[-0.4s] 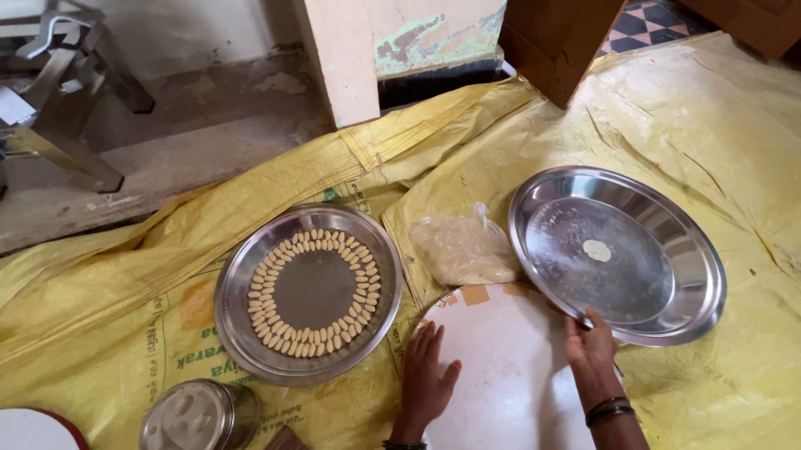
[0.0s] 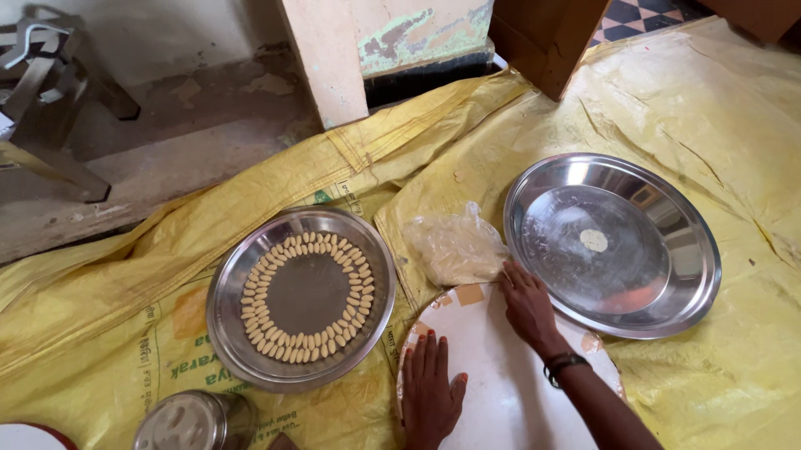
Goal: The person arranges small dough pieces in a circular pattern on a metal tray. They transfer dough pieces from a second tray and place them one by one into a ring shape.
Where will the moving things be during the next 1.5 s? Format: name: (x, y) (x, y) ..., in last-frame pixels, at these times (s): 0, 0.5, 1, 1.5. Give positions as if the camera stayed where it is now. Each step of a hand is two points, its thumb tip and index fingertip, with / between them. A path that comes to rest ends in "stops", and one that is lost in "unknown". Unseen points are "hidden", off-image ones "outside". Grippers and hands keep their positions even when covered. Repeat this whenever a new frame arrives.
large steel tray with a flat dough piece: (612, 245) (631, 236) (740, 197) (740, 197)
left hand: (463, 374)/(440, 339) (460, 372)/(440, 338) (459, 373)/(440, 337) (448, 366)/(434, 342)
right hand: (509, 288)/(503, 274) (535, 268)/(524, 244) (546, 282)/(548, 250) (449, 350)/(446, 329)

